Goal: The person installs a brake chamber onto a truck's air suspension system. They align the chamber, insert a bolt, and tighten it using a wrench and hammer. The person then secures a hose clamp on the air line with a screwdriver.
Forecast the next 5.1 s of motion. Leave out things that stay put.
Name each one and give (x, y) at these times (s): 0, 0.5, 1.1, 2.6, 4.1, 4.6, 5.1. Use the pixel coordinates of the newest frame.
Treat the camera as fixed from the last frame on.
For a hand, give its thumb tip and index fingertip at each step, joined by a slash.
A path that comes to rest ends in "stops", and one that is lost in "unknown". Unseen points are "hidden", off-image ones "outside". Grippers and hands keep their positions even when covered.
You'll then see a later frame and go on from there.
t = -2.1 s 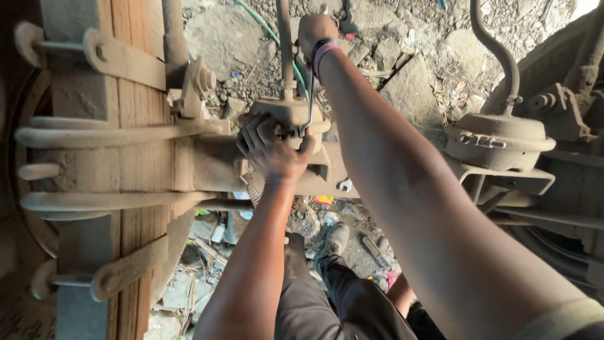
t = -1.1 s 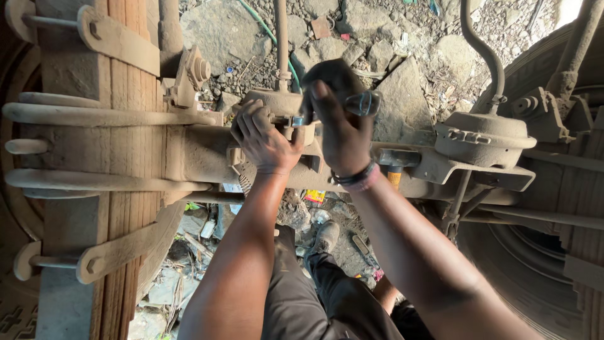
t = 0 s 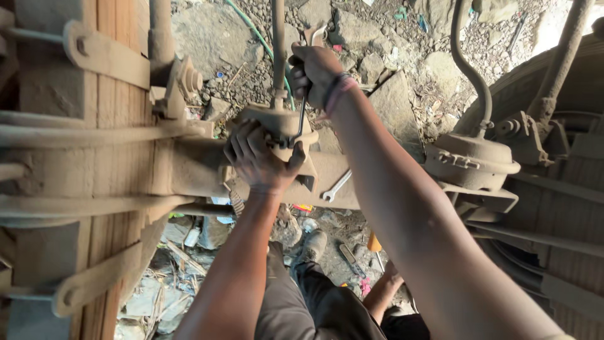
long offset ring spanner: (306, 83) (328, 102) (326, 87) (333, 125) (323, 59) (331, 107) (323, 95)
right hand: (294, 44)/(297, 61) (337, 77)/(320, 96) (336, 23)/(325, 51) (315, 99)/(300, 109) (307, 44)/(304, 57) (316, 84)/(306, 90) (315, 53)/(304, 61)

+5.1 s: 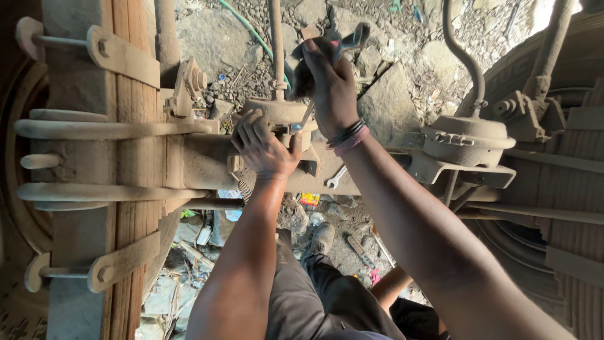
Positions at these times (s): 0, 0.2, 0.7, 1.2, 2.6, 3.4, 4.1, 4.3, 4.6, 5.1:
long offset ring spanner: (325, 80) (326, 75) (308, 65) (304, 77) (338, 144) (341, 131) (341, 86) (340, 75) (327, 64) (306, 76)
left hand: (299, 125)/(265, 113) (298, 126)/(264, 113) (297, 122)/(264, 111) (297, 119)/(265, 108) (298, 123)/(264, 108) (282, 122)/(257, 106) (269, 118)/(262, 114) (265, 131)/(260, 129) (227, 113)/(233, 121) (262, 129)/(266, 132)
right hand: (316, 42)/(306, 50) (337, 1)/(321, 16) (312, 6)/(308, 24) (293, 56)/(290, 65) (333, 143)/(338, 146) (335, 133)/(333, 138) (340, 78)/(333, 86) (347, 65)/(333, 73) (336, 54)/(324, 69) (312, 72)/(303, 83)

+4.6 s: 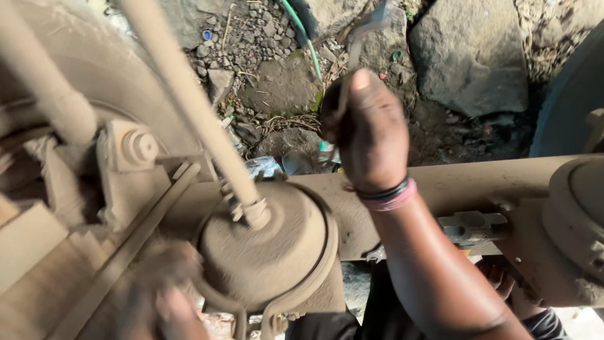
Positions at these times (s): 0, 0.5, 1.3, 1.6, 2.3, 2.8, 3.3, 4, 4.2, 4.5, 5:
long offset ring spanner: (344, 99) (303, 111) (292, 117) (290, 106) (298, 127) (312, 126) (296, 120) (294, 116) (301, 135) (310, 122) (279, 146)
left hand: (167, 282)/(189, 261) (255, 183)/(263, 176) (243, 183)/(270, 172) (240, 172)/(271, 167) (251, 171)/(270, 167) (299, 180)/(298, 183) (267, 159)/(276, 167) (284, 173)/(293, 176) (293, 170)/(291, 171) (293, 178)/(291, 178) (286, 168)/(289, 174)
right hand: (364, 73)/(338, 108) (314, 99)/(300, 126) (302, 107)/(297, 133) (287, 47)/(294, 33) (297, 68)/(297, 72) (303, 76)/(297, 91) (286, 97)/(291, 119) (279, 69)/(286, 84) (287, 99)/(292, 104) (293, 79)/(299, 87) (260, 114)/(269, 123)

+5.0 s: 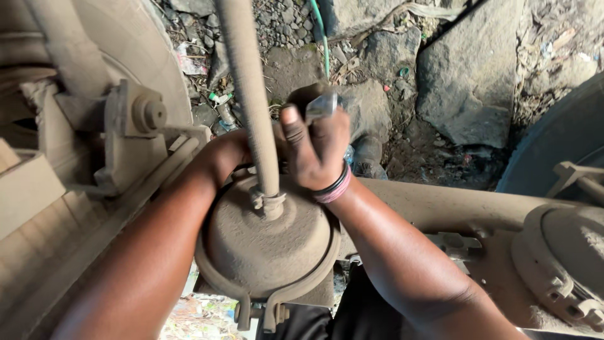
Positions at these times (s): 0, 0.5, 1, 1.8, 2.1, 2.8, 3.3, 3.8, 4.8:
long offset ring spanner: (307, 137) (316, 127) (305, 98) (334, 85) (314, 86) (308, 127) (329, 81) (331, 136) (307, 77)
left hand: (291, 156)/(291, 161) (292, 161)/(286, 165) (293, 162)/(293, 160) (298, 171)/(300, 169) (288, 158)/(294, 163) (304, 171)/(289, 171) (301, 166)/(300, 163) (299, 151)/(304, 145) (289, 157)/(295, 158)
right hand: (298, 102)/(301, 112) (313, 58)/(332, 28) (308, 10)/outside outside/(363, 1) outside (301, 93)/(302, 100) outside (319, 95)/(318, 106) outside

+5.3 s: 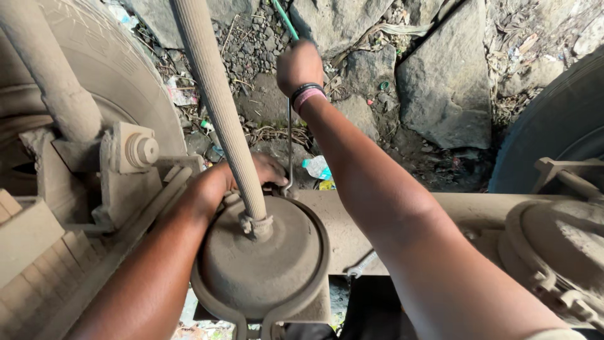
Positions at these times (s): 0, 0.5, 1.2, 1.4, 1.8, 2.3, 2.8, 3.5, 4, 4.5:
long offset ring spanner: (290, 125) (294, 157) (308, 141) (303, 139) (299, 125) (299, 138) (312, 134) (306, 125) (304, 126) (297, 142)
left hand: (285, 182)/(281, 183) (296, 195)/(288, 199) (289, 188)/(289, 188) (287, 182)/(289, 184) (282, 176)/(289, 180) (296, 180)/(285, 188) (300, 189)/(292, 191) (289, 179)/(290, 181) (289, 178)/(293, 178) (292, 180)/(285, 173)
right hand: (291, 50)/(291, 52) (287, 114)/(288, 122) (319, 65)/(311, 89) (309, 68)/(302, 88) (307, 29)/(300, 43) (299, 86)/(300, 94) (314, 77)/(312, 85) (314, 50)/(307, 71) (307, 34)/(305, 55) (297, 94)/(300, 99)

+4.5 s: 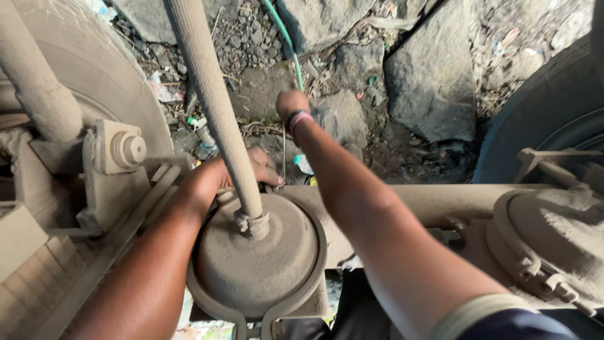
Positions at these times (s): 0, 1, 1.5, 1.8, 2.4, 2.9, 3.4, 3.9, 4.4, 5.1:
long offset ring spanner: (284, 144) (302, 135) (301, 134) (289, 128) (287, 141) (305, 133) (295, 133) (289, 124) (289, 125) (297, 118)
left hand: (279, 182)/(272, 176) (268, 187)/(274, 185) (277, 171)/(275, 180) (278, 176)/(277, 180) (280, 183)/(271, 186) (281, 178)/(287, 179) (279, 172)/(281, 176) (278, 164)/(281, 169) (280, 171)/(280, 174) (208, 201)/(203, 172)
right hand: (283, 95)/(286, 100) (303, 68)/(294, 102) (308, 56)/(303, 83) (292, 36)/(288, 53) (288, 87)/(285, 100) (322, 65)/(313, 90) (292, 62)/(292, 88) (291, 36)/(294, 64) (281, 39)/(287, 53) (292, 85)/(286, 91)

